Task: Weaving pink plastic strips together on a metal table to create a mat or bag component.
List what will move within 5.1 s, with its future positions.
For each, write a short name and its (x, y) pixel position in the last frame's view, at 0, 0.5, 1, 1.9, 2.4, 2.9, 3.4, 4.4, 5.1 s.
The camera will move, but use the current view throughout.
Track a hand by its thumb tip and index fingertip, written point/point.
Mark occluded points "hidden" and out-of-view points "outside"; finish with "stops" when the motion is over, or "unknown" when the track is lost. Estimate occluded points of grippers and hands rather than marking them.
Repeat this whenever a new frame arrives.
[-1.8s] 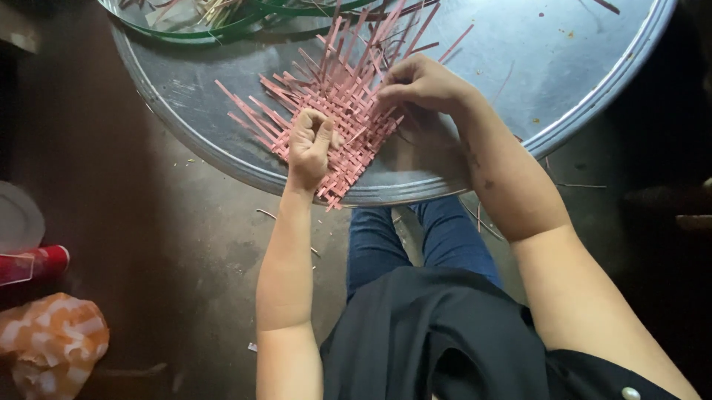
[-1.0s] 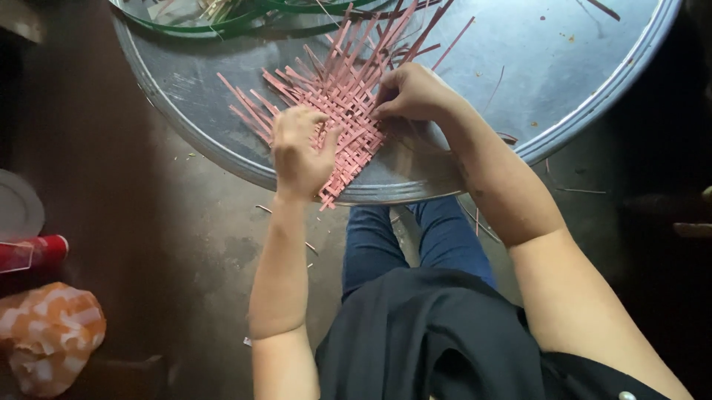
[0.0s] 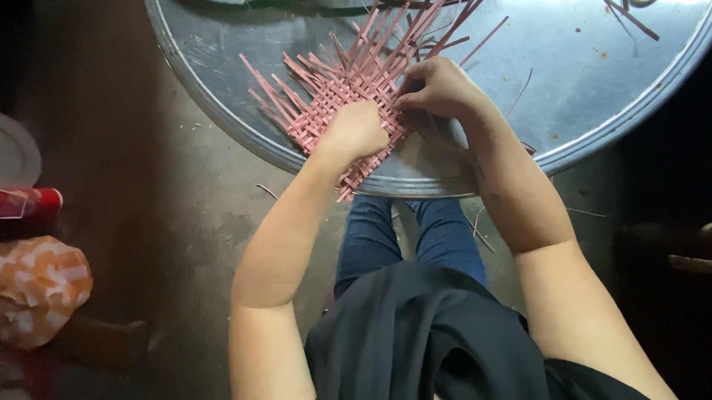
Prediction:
pink woven plastic-strip mat: (348, 122) (347, 122) (352, 121) (349, 120) (351, 121) (349, 121) (348, 122) (339, 119) (372, 54)
left hand: (372, 132)/(372, 125) (385, 119)/(371, 140) (366, 141)/(350, 151) (383, 123)/(370, 140) (377, 134)/(369, 149) (376, 134)/(364, 149) (374, 137)/(365, 151) (356, 133)/(357, 130) (443, 139)/(421, 107)
right hand: (397, 105)/(401, 103) (389, 102)/(399, 98) (395, 95)/(399, 90) (395, 101)/(403, 98) (393, 109)/(401, 104) (391, 114)/(409, 104) (393, 113)/(411, 104) (370, 139)/(365, 132) (421, 44)/(422, 49)

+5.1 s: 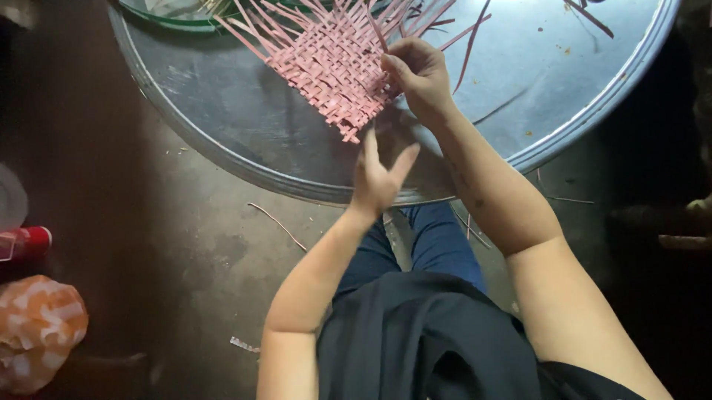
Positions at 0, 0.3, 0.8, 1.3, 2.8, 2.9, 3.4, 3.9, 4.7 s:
pink woven plastic-strip mat: (337, 70) (336, 48) (339, 37) (340, 31) (334, 28) stops
left hand: (414, 146)/(390, 117) (372, 85)/(374, 74) (352, 66)/(351, 72) (353, 64)/(355, 89) (348, 60)/(356, 92) (346, 62)/(358, 99) (350, 62)/(360, 94) (345, 65)/(351, 64) (353, 61)/(368, 75)
right hand: (383, 57)/(385, 61) (383, 55)/(384, 62) (407, 48)/(404, 49) (419, 60)/(427, 34) (374, 59)/(374, 65) (380, 60)/(377, 62) (369, 48)/(389, 65) (378, 60)/(378, 67) (383, 63)/(384, 72)

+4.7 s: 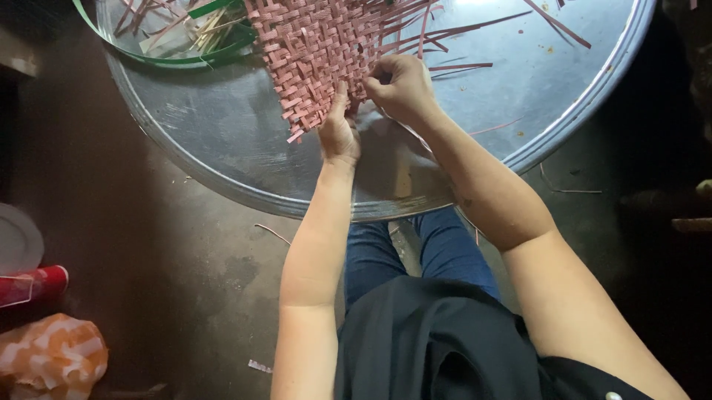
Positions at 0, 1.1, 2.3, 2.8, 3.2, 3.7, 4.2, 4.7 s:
pink woven plastic-strip mat: (317, 56) (327, 53) (336, 49) (341, 51) (344, 53) (343, 53) (341, 54) (352, 58)
left hand: (342, 83)/(358, 94) (347, 83)/(357, 92) (339, 93)/(358, 83) (345, 84)/(353, 74) (346, 95)/(357, 89) (345, 85)/(342, 70) (341, 83)/(340, 70) (342, 88)/(349, 80)

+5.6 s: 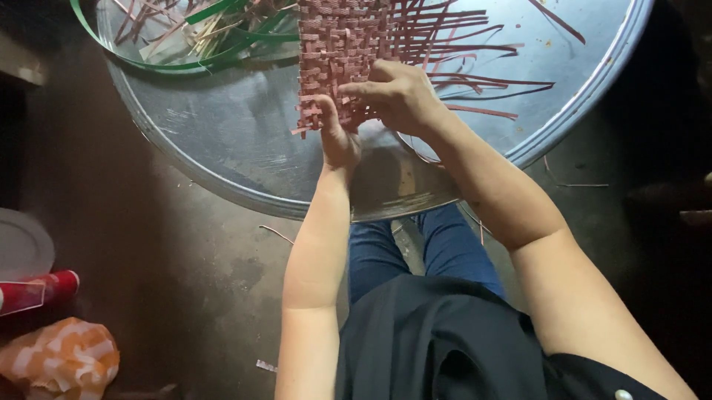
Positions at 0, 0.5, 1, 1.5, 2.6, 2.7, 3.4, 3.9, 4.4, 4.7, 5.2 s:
pink woven plastic-strip mat: (348, 61) (350, 64) (368, 60) (366, 57) (345, 54) (345, 54) (383, 69) (366, 55) (343, 54) (335, 55) (341, 60)
left hand: (316, 99)/(350, 75) (337, 117)/(340, 112) (357, 107)/(360, 85) (315, 103)/(326, 104) (324, 83)/(336, 72) (328, 82)/(335, 71) (382, 102)/(374, 83) (340, 105)/(350, 86) (347, 107)/(350, 95) (341, 90)/(334, 88) (335, 110)/(342, 105)
right hand: (354, 101)/(344, 90) (348, 104)/(345, 96) (368, 65)/(368, 73) (300, 114)/(307, 115) (374, 92)/(363, 86) (372, 94)/(362, 86) (358, 82)/(359, 72) (350, 86)/(347, 79) (372, 68)/(368, 67) (355, 100)/(355, 104) (347, 114)/(340, 115)

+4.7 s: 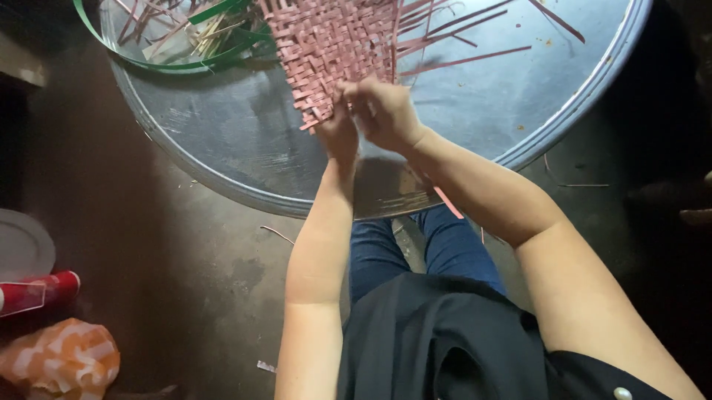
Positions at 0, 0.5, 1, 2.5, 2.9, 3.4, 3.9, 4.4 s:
pink woven plastic-strip mat: (333, 53) (339, 59) (361, 51) (358, 58) (346, 56) (352, 55) (347, 51) (360, 53)
left hand: (339, 88)/(332, 86) (334, 109)/(340, 104) (365, 92)/(355, 76) (338, 78)/(336, 66) (327, 78)/(328, 76) (336, 81)/(331, 69) (328, 76)/(330, 80) (343, 79)/(338, 69)
right hand: (352, 97)/(352, 101) (344, 111)/(338, 112) (382, 69)/(385, 78) (364, 77)/(365, 91) (355, 91)/(363, 98) (365, 79)/(366, 80) (364, 88)/(357, 83) (370, 82)/(370, 90)

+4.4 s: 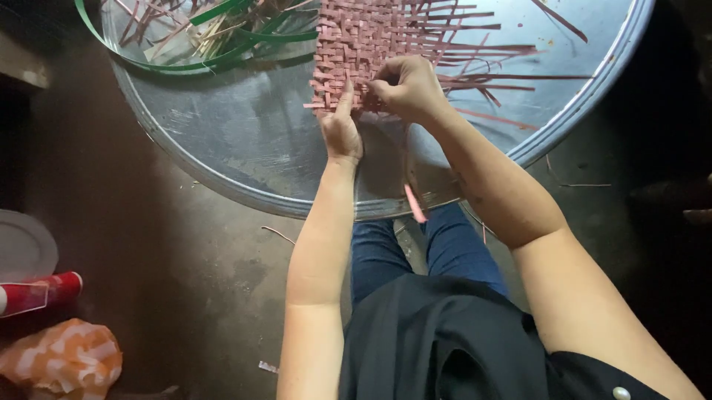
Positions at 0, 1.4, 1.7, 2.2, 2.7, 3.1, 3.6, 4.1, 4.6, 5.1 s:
pink woven plastic-strip mat: (365, 57) (359, 54) (360, 55) (367, 55) (368, 56) (367, 55) (371, 58) (379, 63) (392, 69) (386, 72)
left hand: (348, 82)/(343, 73) (341, 82)/(331, 68) (343, 82)/(333, 66) (365, 89)/(348, 74) (368, 90)/(344, 73) (369, 90)/(354, 73) (374, 87)/(370, 84) (368, 98)/(368, 94) (382, 100)/(378, 95) (383, 95)/(379, 80)
right hand: (375, 85)/(375, 93) (370, 98)/(375, 96) (377, 84)/(387, 90) (384, 85)/(385, 88) (395, 90)/(396, 90) (386, 86)/(378, 81) (374, 69)/(373, 66) (356, 86)/(351, 92) (318, 97)/(312, 103) (308, 85)/(303, 61)

